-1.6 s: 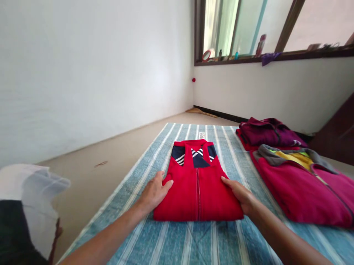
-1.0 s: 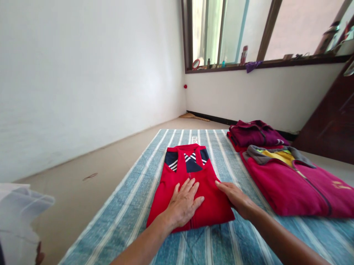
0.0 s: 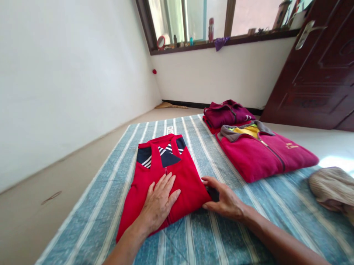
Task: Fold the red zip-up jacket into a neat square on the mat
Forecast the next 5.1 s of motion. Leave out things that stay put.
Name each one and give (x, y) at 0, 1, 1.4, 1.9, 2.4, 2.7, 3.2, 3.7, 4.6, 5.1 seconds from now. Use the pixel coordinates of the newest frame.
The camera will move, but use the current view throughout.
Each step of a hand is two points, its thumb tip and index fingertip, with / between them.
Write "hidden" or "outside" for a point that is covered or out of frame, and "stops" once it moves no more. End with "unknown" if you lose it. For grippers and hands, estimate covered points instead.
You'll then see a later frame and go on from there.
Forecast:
red zip-up jacket with navy striped panels: (165, 184) (170, 178) (171, 171) (171, 169) (171, 169) (171, 172) (168, 178) (166, 179) stops
left hand: (178, 190)/(176, 177) (203, 198)/(201, 193) (205, 192)/(202, 193) (207, 188)/(208, 188) (209, 177)/(203, 184) (209, 177)/(203, 184) (211, 180)/(204, 185) (210, 180)/(203, 186) (210, 181)/(201, 185) (206, 177)/(198, 184)
right hand: (204, 206)/(200, 181) (204, 203)/(205, 198) (208, 198)/(207, 202) (209, 204)/(211, 210) (209, 207)/(218, 208) (205, 200)/(209, 205) (205, 200)/(208, 206) (203, 202)/(206, 201) (204, 211)/(205, 203) (208, 212)/(210, 214)

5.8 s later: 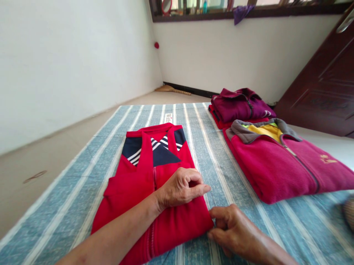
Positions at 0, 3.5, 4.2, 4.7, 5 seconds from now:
red zip-up jacket with navy striped panels: (154, 188) hidden (166, 190) (159, 190) (161, 187)

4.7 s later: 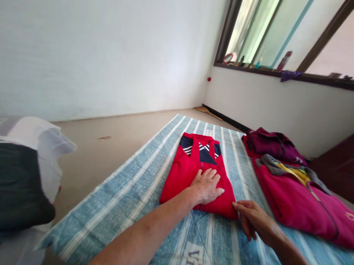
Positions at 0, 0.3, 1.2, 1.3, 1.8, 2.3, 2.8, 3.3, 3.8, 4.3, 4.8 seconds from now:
left hand: (225, 190)/(220, 177) (225, 190)/(220, 177) (223, 188)/(221, 182) (216, 190)/(213, 185) (160, 189)/(165, 190) (162, 198)/(167, 199) (168, 197)/(170, 188) (175, 173)/(171, 174) (184, 162)/(176, 165) (181, 163)/(176, 162) (189, 191)/(191, 191)
right hand: (230, 204)/(236, 216) (228, 202)/(234, 214) (186, 147)/(190, 154) (186, 151)/(190, 158) (193, 160)/(194, 163) (194, 163)/(196, 164) (190, 159)/(192, 165) (189, 156)/(190, 162) stops

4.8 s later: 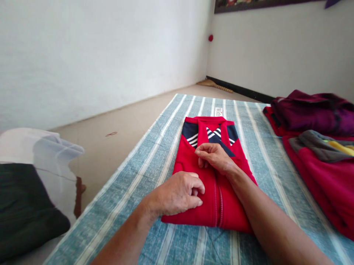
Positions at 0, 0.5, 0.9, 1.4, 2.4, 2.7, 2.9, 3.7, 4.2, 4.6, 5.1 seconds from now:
left hand: (198, 203)/(201, 203) (198, 198)/(198, 206) (206, 178)/(209, 182) (202, 173)/(204, 176) (200, 173)/(202, 176) (200, 173)/(201, 177) (199, 173)/(201, 176) (198, 173)/(201, 175) (198, 172)/(200, 175) (198, 172)/(201, 174) (204, 167)/(203, 168)

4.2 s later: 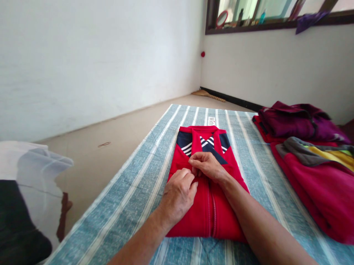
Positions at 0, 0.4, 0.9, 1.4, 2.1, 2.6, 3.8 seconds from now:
left hand: (193, 182)/(195, 184) (193, 181)/(196, 184) (199, 177)/(197, 178) (228, 195)/(226, 175) (229, 195)/(224, 174) (228, 201)/(221, 177) (167, 177)/(178, 168)
right hand: (187, 161)/(191, 167) (188, 161)/(191, 166) (191, 157)/(193, 162) (223, 167)/(221, 168) (225, 169)/(221, 171) (231, 170)/(225, 175) (247, 189)/(234, 174)

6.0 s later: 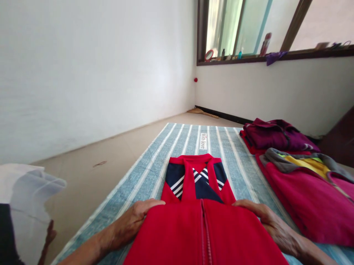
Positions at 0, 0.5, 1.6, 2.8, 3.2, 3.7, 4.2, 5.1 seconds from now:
red zip-up jacket with navy striped panels: (201, 215) (196, 176) (199, 173) (197, 176) (196, 176) (196, 177) (196, 175) (201, 204)
left hand: (161, 213)/(167, 220) (171, 174)/(170, 190) (197, 172)/(194, 159) (195, 159)/(193, 153) (181, 155)/(176, 160) (182, 157)/(177, 158) (181, 155)/(180, 156) (171, 233)/(185, 222)
right hand: (242, 220)/(232, 217) (224, 174)/(229, 187) (221, 170)/(224, 184) (206, 156)/(206, 159) (210, 157)/(210, 154) (210, 159)/(211, 159) (210, 158)/(211, 157) (238, 222)/(226, 212)

